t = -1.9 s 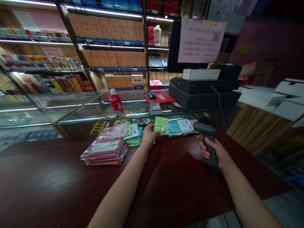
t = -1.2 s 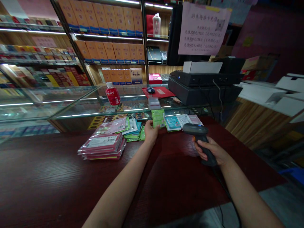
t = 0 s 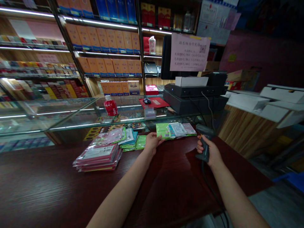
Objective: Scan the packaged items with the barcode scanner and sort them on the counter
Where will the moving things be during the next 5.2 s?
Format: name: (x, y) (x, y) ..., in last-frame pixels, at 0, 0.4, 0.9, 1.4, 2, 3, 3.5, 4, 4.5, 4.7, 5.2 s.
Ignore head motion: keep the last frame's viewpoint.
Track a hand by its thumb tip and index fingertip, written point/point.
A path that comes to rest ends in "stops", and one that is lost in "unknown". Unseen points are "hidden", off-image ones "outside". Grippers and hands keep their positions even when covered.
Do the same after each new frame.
dark gray barcode scanner: (205, 141) (204, 141) (204, 140) (202, 141) (202, 141) (198, 143) (193, 148) (194, 147) (205, 140) stops
green packet: (141, 142) (141, 142) (141, 142) (141, 142) (143, 141) (149, 129) (149, 129) (150, 129) (156, 130) (163, 129) (174, 126)
left hand: (164, 135)/(159, 135) (168, 133)/(164, 132) (165, 134)/(162, 132) (146, 141)/(146, 140) (150, 143)/(147, 141) (151, 133)/(149, 133) (150, 134)/(148, 134) (151, 134)/(148, 134) (157, 134)/(154, 135) (163, 133)/(160, 134) (177, 127)/(173, 127)
right hand: (202, 136)/(199, 137) (201, 135)/(199, 137) (200, 136)/(198, 137) (198, 137)/(197, 138) (198, 139)/(196, 139) (196, 142)/(190, 140) (189, 151)/(186, 151) (190, 148)/(187, 148) (203, 136)/(199, 137) stops

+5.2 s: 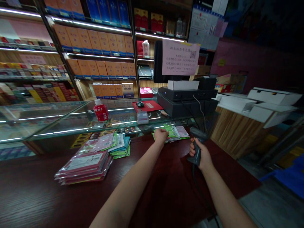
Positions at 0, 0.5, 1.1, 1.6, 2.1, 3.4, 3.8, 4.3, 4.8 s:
green packet: (166, 131) (168, 131) (175, 129) (174, 131) stops
pale pink packet: (104, 141) (104, 141) (104, 141) (104, 141) (104, 141) (107, 143) (135, 133) (149, 142) (150, 138)
left hand: (170, 132)/(166, 131) (171, 141)/(171, 137) (175, 135)/(176, 133) (172, 140)/(172, 133) (148, 143)/(148, 140) (125, 144)/(116, 136) (138, 140)/(130, 128) (152, 136)/(153, 142) (152, 142)/(148, 139)

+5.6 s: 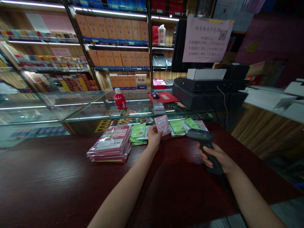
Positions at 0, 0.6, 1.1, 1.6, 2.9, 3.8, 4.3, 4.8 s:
dark gray barcode scanner: (207, 146) (219, 138) (220, 139) (220, 139) (216, 141) (216, 139) (205, 148) (205, 148)
pale pink packet: (162, 125) (171, 129) (177, 125) stops
green packet: (138, 130) (138, 130) (138, 130) (138, 130) (140, 129) (153, 123) (157, 125) (158, 125)
left hand: (163, 131)/(159, 128) (169, 131)/(165, 132) (177, 127)/(172, 128) (178, 130)/(176, 124) (147, 132)/(140, 131) (154, 125)/(152, 124) (159, 128)/(156, 127) (160, 128)/(157, 127)
right hand: (203, 148)/(199, 148) (217, 136)/(211, 136) (218, 134)/(213, 134) (217, 134)/(212, 134) (213, 137)/(209, 137) (213, 138)/(207, 137) (202, 149)/(197, 149) (201, 149)/(196, 149)

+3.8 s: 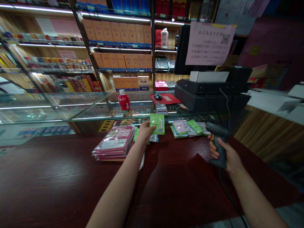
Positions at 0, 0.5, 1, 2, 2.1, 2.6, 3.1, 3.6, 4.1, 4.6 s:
dark gray barcode scanner: (219, 141) (208, 149) (209, 149) (218, 142) (219, 142) (218, 141) (218, 142) (216, 143) (215, 143) (213, 147)
green packet: (157, 124) (161, 126) (162, 126) (180, 124) stops
white packet: (153, 137) (153, 137) (153, 137) (153, 137) (153, 137) (153, 137) (153, 137) (152, 134) (151, 133) (163, 130)
left hand: (158, 126)/(155, 124) (162, 128)/(159, 128) (164, 128)/(160, 128) (181, 127)/(176, 125) (181, 126)/(176, 124) (183, 130)/(178, 125) (166, 129)/(166, 125) (154, 134)/(146, 133) (152, 134)/(146, 132) (163, 131)/(160, 131)
right hand: (216, 139)/(210, 138) (205, 150)/(200, 150) (205, 150)/(199, 149) (214, 138)/(210, 138) (215, 137)/(210, 138) (215, 137)/(210, 137) (214, 138)/(210, 138) (212, 140)/(208, 140) (212, 140)/(208, 140) (208, 146)/(201, 142)

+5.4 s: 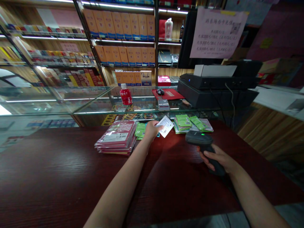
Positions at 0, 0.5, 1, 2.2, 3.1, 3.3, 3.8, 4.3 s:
dark gray barcode scanner: (207, 148) (213, 143) (223, 137) (222, 137) (222, 138) (221, 138) (223, 138) (209, 144)
white packet: (165, 126) (166, 127) (179, 123) (185, 118) stops
turquoise packet: hidden hidden (151, 127) (151, 127) (153, 127) (155, 127) (164, 121) (163, 120)
left hand: (164, 127)/(163, 126) (165, 127)/(163, 126) (175, 127)/(174, 124) (184, 125)/(182, 119) (158, 130)/(148, 128) (157, 132)/(148, 126) (163, 125)/(157, 123) (165, 126)/(158, 125)
right hand: (202, 153)/(198, 151) (209, 142)/(204, 140) (220, 132)/(216, 133) (219, 132)/(214, 132) (218, 134)/(214, 135) (218, 134)/(213, 135) (219, 134)/(214, 134) (206, 145)/(199, 142)

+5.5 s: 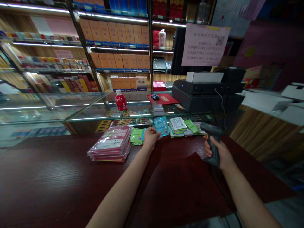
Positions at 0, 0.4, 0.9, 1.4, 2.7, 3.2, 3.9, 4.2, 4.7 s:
dark gray barcode scanner: (213, 141) (216, 140) (220, 139) (221, 138) (223, 138) (221, 139) (219, 140) (219, 139) (212, 141)
turquoise packet: (161, 127) (172, 128) (186, 123) (188, 122) stops
turquoise packet: (144, 134) (144, 134) (144, 134) (144, 134) (144, 134) (144, 134) (150, 131) (153, 133) (163, 125)
left hand: (164, 132)/(157, 131) (172, 133)/(166, 130) (188, 126)/(182, 123) (192, 126)/(189, 124) (191, 128)/(192, 127) (181, 130)/(183, 125) (153, 136)/(144, 130) (150, 132)/(149, 128) (164, 129)/(157, 127)
right hand: (209, 138)/(205, 138) (213, 135)/(210, 136) (218, 133)/(215, 135) (219, 132)/(216, 134) (221, 132)/(218, 134) (218, 133)/(215, 135) (215, 135)/(212, 136) (215, 135)/(211, 136) (209, 141)/(203, 138)

